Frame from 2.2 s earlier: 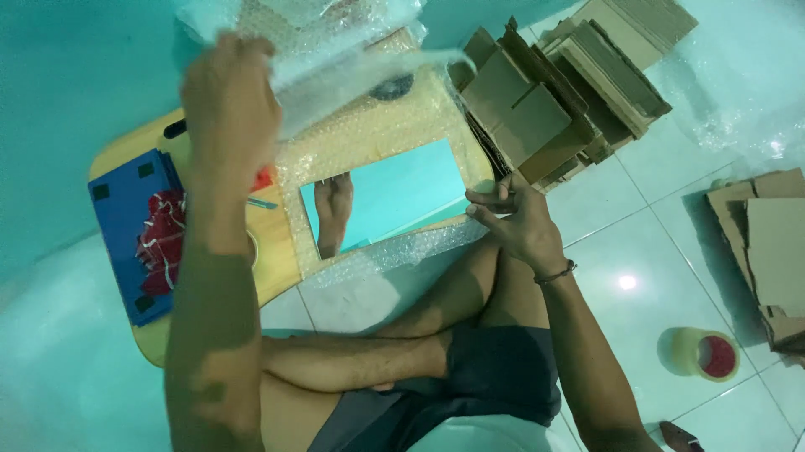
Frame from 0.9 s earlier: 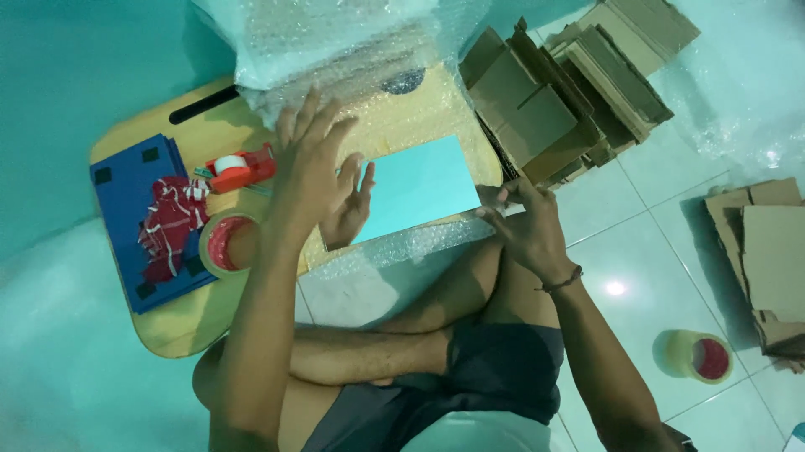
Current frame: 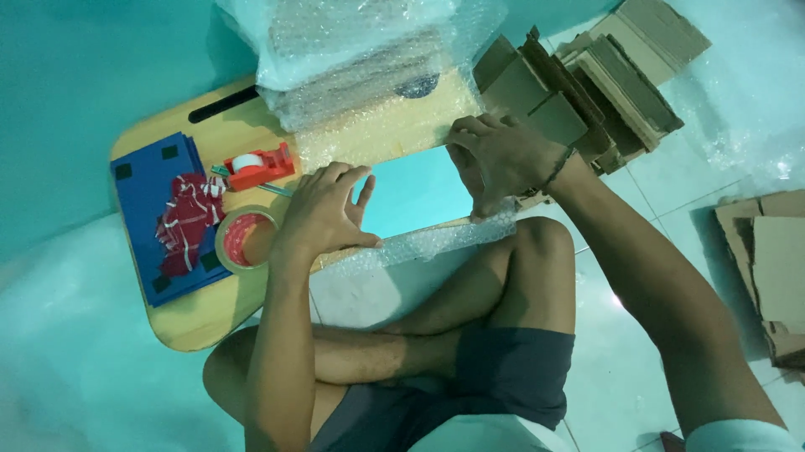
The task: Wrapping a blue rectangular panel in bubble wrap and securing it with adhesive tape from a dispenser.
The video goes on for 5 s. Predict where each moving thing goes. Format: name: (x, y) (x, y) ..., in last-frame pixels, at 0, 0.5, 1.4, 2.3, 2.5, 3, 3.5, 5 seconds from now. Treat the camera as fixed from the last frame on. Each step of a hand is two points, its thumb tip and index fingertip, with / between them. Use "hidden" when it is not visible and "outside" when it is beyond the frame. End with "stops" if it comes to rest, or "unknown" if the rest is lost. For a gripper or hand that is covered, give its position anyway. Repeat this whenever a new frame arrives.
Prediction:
blue-backed rectangular mirror panel: (410, 195) (411, 193) (413, 185) (406, 168) (408, 161) (407, 205) (430, 238) (415, 177)
left hand: (390, 244)/(367, 171) (381, 246)/(368, 164) (379, 240)/(356, 164) (375, 223)/(353, 125) (368, 210)/(355, 113) (365, 194)/(383, 161) (392, 269)/(427, 204) (380, 232)/(392, 164)
right hand: (470, 221)/(454, 135) (460, 162)/(461, 153) (471, 205)/(453, 122) (495, 204)/(466, 96) (487, 202)/(472, 88) (507, 164)/(519, 148) (516, 192)/(527, 186) (502, 200)/(470, 111)

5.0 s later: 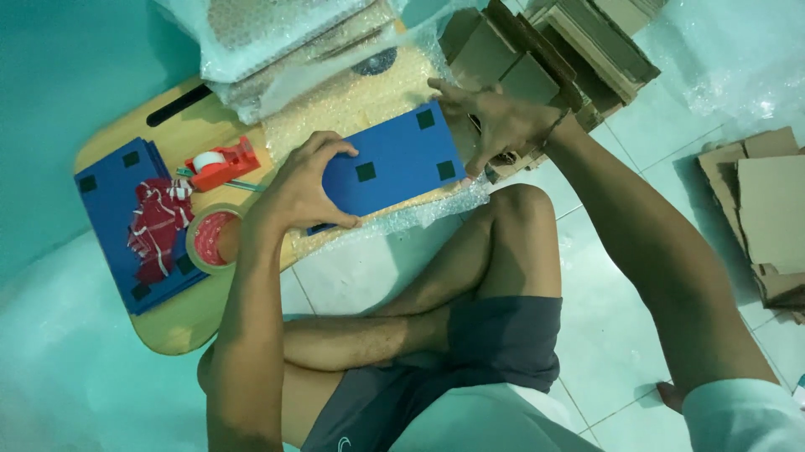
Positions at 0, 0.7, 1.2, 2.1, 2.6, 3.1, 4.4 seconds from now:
left hand: (350, 227)/(354, 156) (356, 227)/(340, 147) (355, 233)/(353, 161) (361, 226)/(322, 203) (365, 224)/(329, 200) (372, 203)/(327, 219) (383, 185)/(384, 185)
right hand: (474, 180)/(432, 90) (471, 188)/(441, 116) (465, 194)/(430, 114) (410, 253)/(403, 213) (394, 210)/(392, 203) (391, 186)/(388, 185) (395, 185)/(395, 187)

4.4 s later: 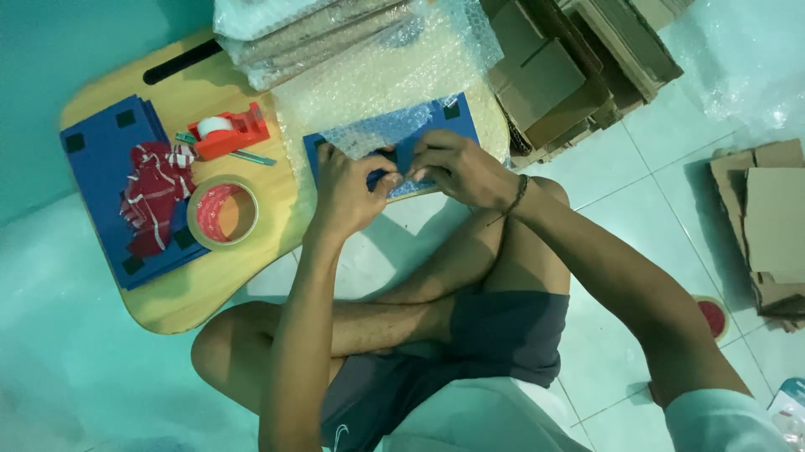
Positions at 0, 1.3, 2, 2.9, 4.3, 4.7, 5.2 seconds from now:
left hand: (400, 168)/(400, 169) (400, 176)/(398, 172) (410, 175)/(412, 158) (400, 157)/(414, 171) (400, 150)/(403, 160) (404, 150)/(405, 158) (399, 143)/(404, 153)
right hand: (412, 170)/(413, 172) (410, 186)/(423, 189) (419, 177)/(422, 169) (424, 168)/(426, 163) (422, 176)/(426, 164) (401, 185)/(412, 172) (409, 183)/(413, 175)

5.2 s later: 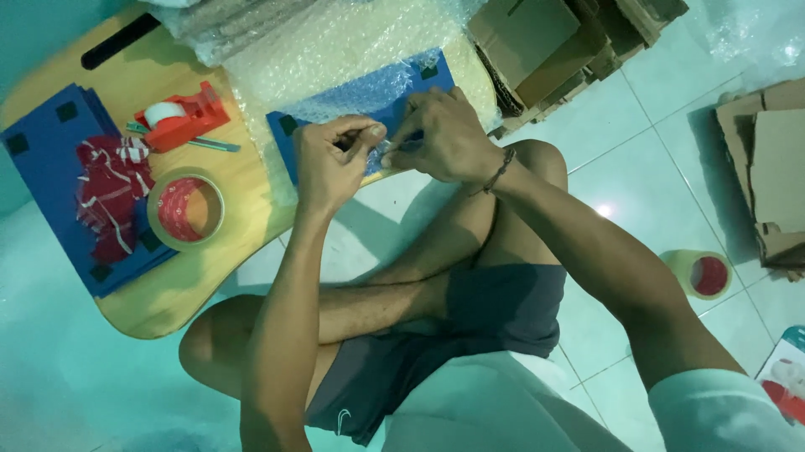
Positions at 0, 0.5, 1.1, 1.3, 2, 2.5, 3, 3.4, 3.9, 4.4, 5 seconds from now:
bubble wrap sheet: (350, 63) (352, 64) (349, 81) (346, 81) (345, 80) (348, 80) (346, 75) (348, 66) (351, 71) (352, 67) (352, 55)
red tape dispenser: (181, 118) (181, 118) (181, 118) (181, 118) (181, 118) (181, 118) (181, 118) (181, 118) (204, 119) (220, 97) (329, 108)
packing tape roll with red core: (187, 210) (187, 210) (187, 210) (187, 210) (187, 210) (187, 210) (187, 210) (201, 193) (188, 204) stops
left hand: (375, 119)/(382, 129) (298, 92)/(311, 99) (357, 247)/(360, 248) (360, 236)/(355, 240) (343, 228)/(349, 219) (357, 258)/(366, 247) (264, 269)/(232, 253) (258, 208)/(234, 211) (225, 137)/(188, 99) (235, 120)/(213, 86) (349, 104)/(332, 86)
right hand: (391, 161)/(395, 152) (391, 166)/(391, 156) (403, 138)/(395, 114) (400, 138)/(393, 116) (398, 135)/(393, 113) (412, 113)/(401, 113) (405, 146)/(410, 125) (403, 137)/(407, 128) (404, 132)/(409, 122) (403, 138)/(405, 123) (396, 132)/(397, 112)

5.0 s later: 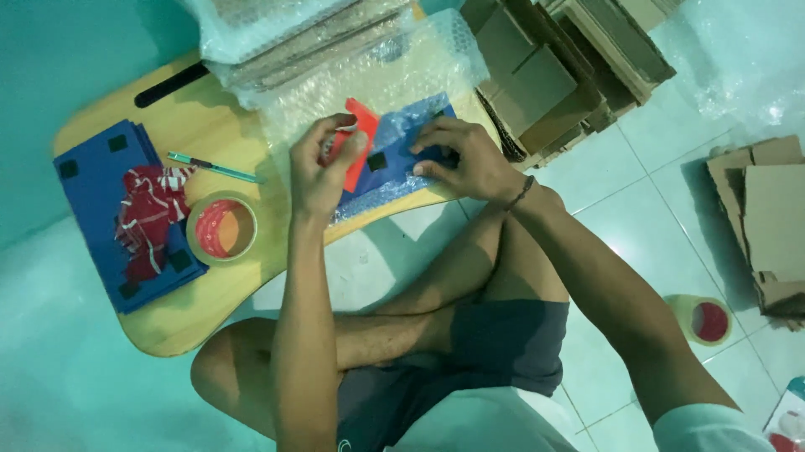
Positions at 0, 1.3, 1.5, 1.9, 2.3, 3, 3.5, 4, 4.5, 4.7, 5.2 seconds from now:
bubble wrap sheet: (374, 95) (360, 102) (360, 102) (360, 102) (360, 102) (360, 102) (360, 102) (360, 102) (365, 104) (364, 102) (358, 106)
red tape dispenser: (351, 143) (393, 181) (394, 182) (392, 182) (390, 180) (386, 180) (386, 179) (357, 169) (330, 166) (213, 169) (141, 221)
small strip of clear tape: hidden hidden hidden hidden hidden hidden hidden (427, 139) (414, 131) (412, 136) (415, 170)
left hand: (369, 140)/(354, 123) (415, 195)/(389, 165) (416, 198)/(392, 166) (411, 198)/(391, 165) (410, 202)/(385, 164) (408, 201)/(379, 161) (410, 203)/(378, 163) (368, 189)/(346, 160) (343, 181)/(310, 154) (242, 182)/(185, 163) (175, 220)/(116, 218)
right hand: (412, 167)/(413, 148) (412, 185)/(410, 169) (416, 175)/(418, 169) (418, 174)/(449, 181) (439, 162)/(446, 174) (432, 167)/(437, 175) (428, 164)/(439, 175) (466, 143)/(454, 146) (422, 166)/(417, 145) (422, 176)/(416, 161) (422, 185)/(421, 172)

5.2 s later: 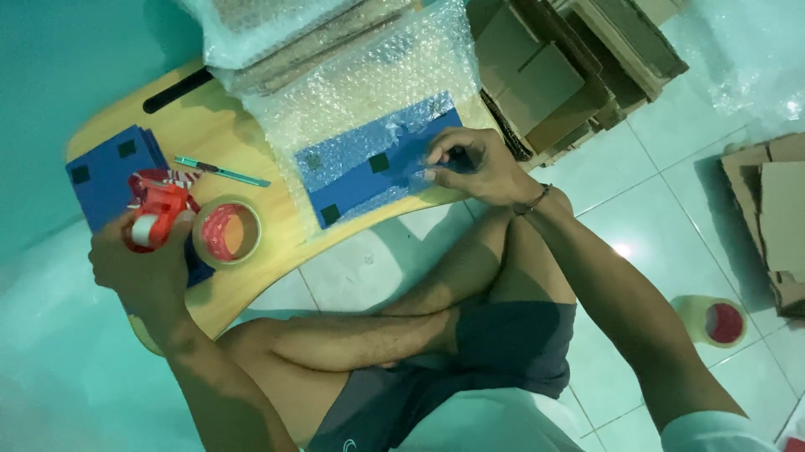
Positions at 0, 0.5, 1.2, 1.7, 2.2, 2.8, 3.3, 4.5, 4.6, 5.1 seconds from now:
red tape dispenser: (159, 218) (188, 200) stops
small strip of clear tape: (425, 164) (423, 168) (430, 164) (419, 146) (424, 164) (419, 167) (417, 166) (416, 160) (415, 157) (408, 151)
left hand: (191, 218)/(135, 216) (238, 216)/(201, 206) (425, 167)/(426, 154) (415, 148)/(408, 134) (420, 172)/(421, 141) (419, 174)/(419, 146) (416, 166)/(413, 146) (415, 149)/(390, 137) (415, 146)/(390, 136) (406, 137)/(387, 136)
right hand: (432, 179)/(431, 167) (433, 181)/(433, 169) (436, 180)/(442, 167) (441, 176)/(433, 150) (434, 160)/(433, 111) (434, 159)/(433, 120) (434, 160)/(433, 116) (436, 161)/(436, 99) (434, 162)/(436, 99) (424, 158)/(429, 109)

